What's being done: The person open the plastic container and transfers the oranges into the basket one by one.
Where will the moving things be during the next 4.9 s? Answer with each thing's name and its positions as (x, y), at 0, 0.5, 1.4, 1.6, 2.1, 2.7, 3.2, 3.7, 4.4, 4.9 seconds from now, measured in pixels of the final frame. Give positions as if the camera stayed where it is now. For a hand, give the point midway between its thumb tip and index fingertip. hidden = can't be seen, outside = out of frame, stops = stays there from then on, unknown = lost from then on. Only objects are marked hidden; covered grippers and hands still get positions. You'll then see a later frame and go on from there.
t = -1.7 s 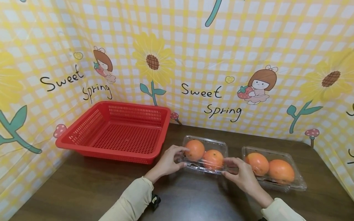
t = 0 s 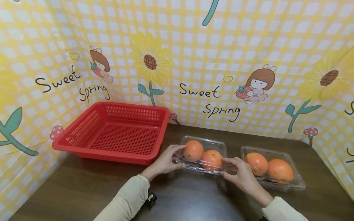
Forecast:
left hand: (180, 155) (180, 155) (179, 155) (179, 155) (180, 155) (178, 156) (176, 158) (175, 162) stops
right hand: (215, 166) (215, 165) (216, 165) (216, 165) (216, 165) (216, 166) (219, 169) (219, 172) stops

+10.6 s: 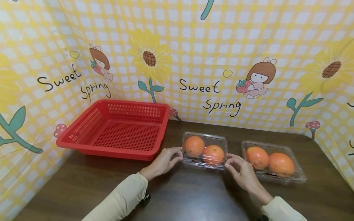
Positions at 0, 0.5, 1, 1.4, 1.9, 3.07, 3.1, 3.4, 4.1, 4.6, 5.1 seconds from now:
clear plastic clamshell container: (204, 151) (205, 151) (205, 150) (204, 150) (205, 150) (205, 144) (205, 144) (206, 142) (206, 140) stops
left hand: (177, 158) (177, 156) (177, 155) (177, 155) (178, 147) (181, 116) (181, 116) (181, 112) (182, 108) (181, 109) (181, 112)
right hand: (219, 165) (219, 165) (219, 165) (220, 163) (222, 155) (224, 125) (224, 125) (223, 120) (222, 114) stops

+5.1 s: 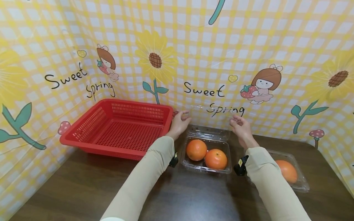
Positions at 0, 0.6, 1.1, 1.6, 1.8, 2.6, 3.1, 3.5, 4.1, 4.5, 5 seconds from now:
left hand: (184, 114) (184, 115) (184, 117) (185, 118) (185, 118) (184, 118) (188, 120) (190, 123) (193, 135) (193, 140) (191, 142)
right hand: (226, 118) (224, 122) (223, 122) (222, 123) (222, 123) (219, 125) (219, 128) (220, 133) (221, 146) (220, 151) (220, 156)

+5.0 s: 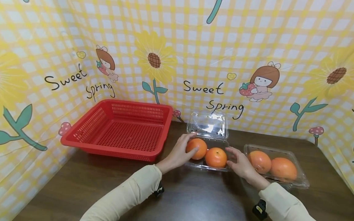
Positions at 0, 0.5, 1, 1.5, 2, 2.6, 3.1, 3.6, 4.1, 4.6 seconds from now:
left hand: (191, 141) (188, 140) (189, 140) (194, 137) (195, 142) (195, 145) (193, 146) stops

